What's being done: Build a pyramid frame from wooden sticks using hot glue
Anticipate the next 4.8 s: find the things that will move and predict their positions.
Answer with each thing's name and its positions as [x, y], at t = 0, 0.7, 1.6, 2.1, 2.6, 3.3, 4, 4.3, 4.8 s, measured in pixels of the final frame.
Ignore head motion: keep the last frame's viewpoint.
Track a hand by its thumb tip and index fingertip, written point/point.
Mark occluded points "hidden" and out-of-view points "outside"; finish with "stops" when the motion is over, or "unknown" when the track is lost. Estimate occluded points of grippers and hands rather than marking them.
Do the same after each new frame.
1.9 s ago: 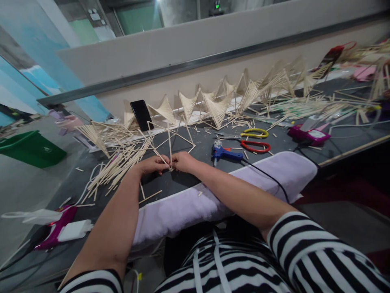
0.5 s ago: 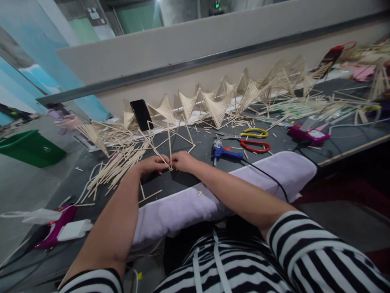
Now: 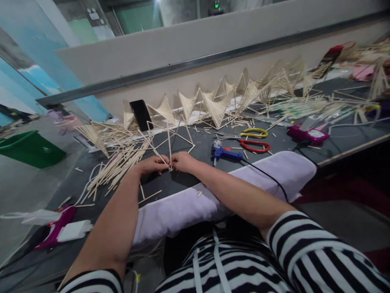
left hand: [170, 168]/[169, 167] [164, 169]/[167, 163] [173, 142]/[173, 148] [173, 143]/[174, 150] [177, 142]/[176, 149] [178, 140]/[176, 147] [178, 141]/[176, 147] [178, 141]/[176, 147] [172, 142]/[173, 143]
right hand: [171, 165]/[170, 166] [171, 165]/[170, 167] [171, 165]/[170, 167] [190, 121]/[186, 121] [182, 120]/[178, 117] [180, 122]/[175, 121] [178, 123]/[175, 122] stops

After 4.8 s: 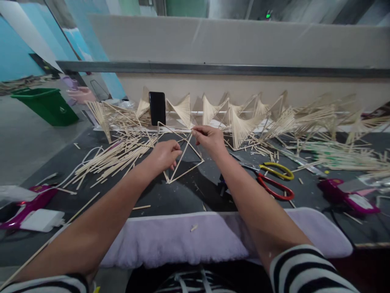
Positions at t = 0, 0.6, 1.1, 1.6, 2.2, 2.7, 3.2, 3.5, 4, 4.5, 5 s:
left hand: [181, 152]/[182, 153] [182, 134]/[185, 127] [190, 138]/[192, 128] [191, 135]/[193, 127] [191, 135]/[192, 127] [191, 136]/[192, 125] [191, 137]/[193, 127] [191, 137]/[194, 127] [190, 137]/[193, 127] [190, 137]/[193, 128] [193, 136]/[194, 128]

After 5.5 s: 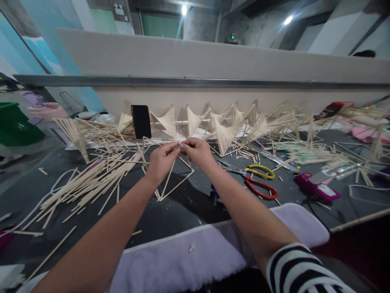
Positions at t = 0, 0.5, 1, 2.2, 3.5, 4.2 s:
right hand: [180, 145]/[179, 146] [181, 145]/[180, 147] [183, 146]/[178, 142] [183, 146]/[180, 139] [186, 150]/[183, 138] [194, 173]/[189, 166]

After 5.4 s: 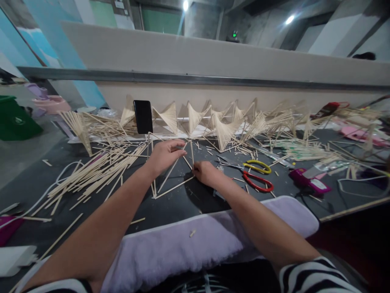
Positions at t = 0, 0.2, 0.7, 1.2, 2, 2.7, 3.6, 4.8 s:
thin wooden stick: [172, 168] [173, 161] [169, 159] [167, 158] [166, 167] [167, 168] [172, 170] [172, 173]
left hand: [187, 152]/[187, 146] [185, 147]/[182, 148] [177, 134]/[178, 134] [172, 144]/[175, 141] [171, 157]/[174, 154] [173, 159]/[176, 156] [179, 163]/[183, 151] [180, 164]/[185, 151]
right hand: [194, 171]/[192, 173] [195, 173]/[194, 176] [200, 174]/[196, 170] [201, 169]/[193, 155] [196, 167]/[193, 154] [196, 168]/[192, 156] [196, 166]/[195, 144] [194, 159]/[188, 143]

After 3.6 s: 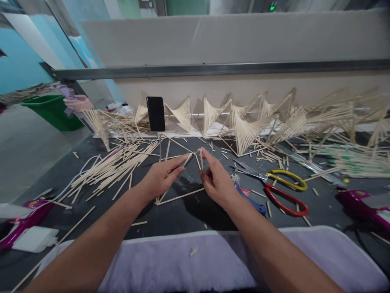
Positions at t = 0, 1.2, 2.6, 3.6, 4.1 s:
left hand: [184, 170]/[190, 156] [184, 171]/[192, 156] [183, 169]/[190, 160] [194, 163]/[194, 146] [191, 160]/[197, 156]
right hand: [204, 174]/[203, 149] [201, 166]/[195, 147] [194, 155]/[189, 154] stops

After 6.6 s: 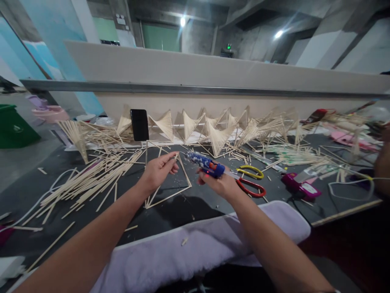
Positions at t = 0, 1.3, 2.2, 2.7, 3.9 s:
blue hot glue gun: [208, 165] [201, 168] [203, 164] [205, 151] hidden
right hand: [202, 175]/[199, 172] [192, 174]/[201, 180] [195, 169]/[202, 174] [197, 161]/[201, 162] unknown

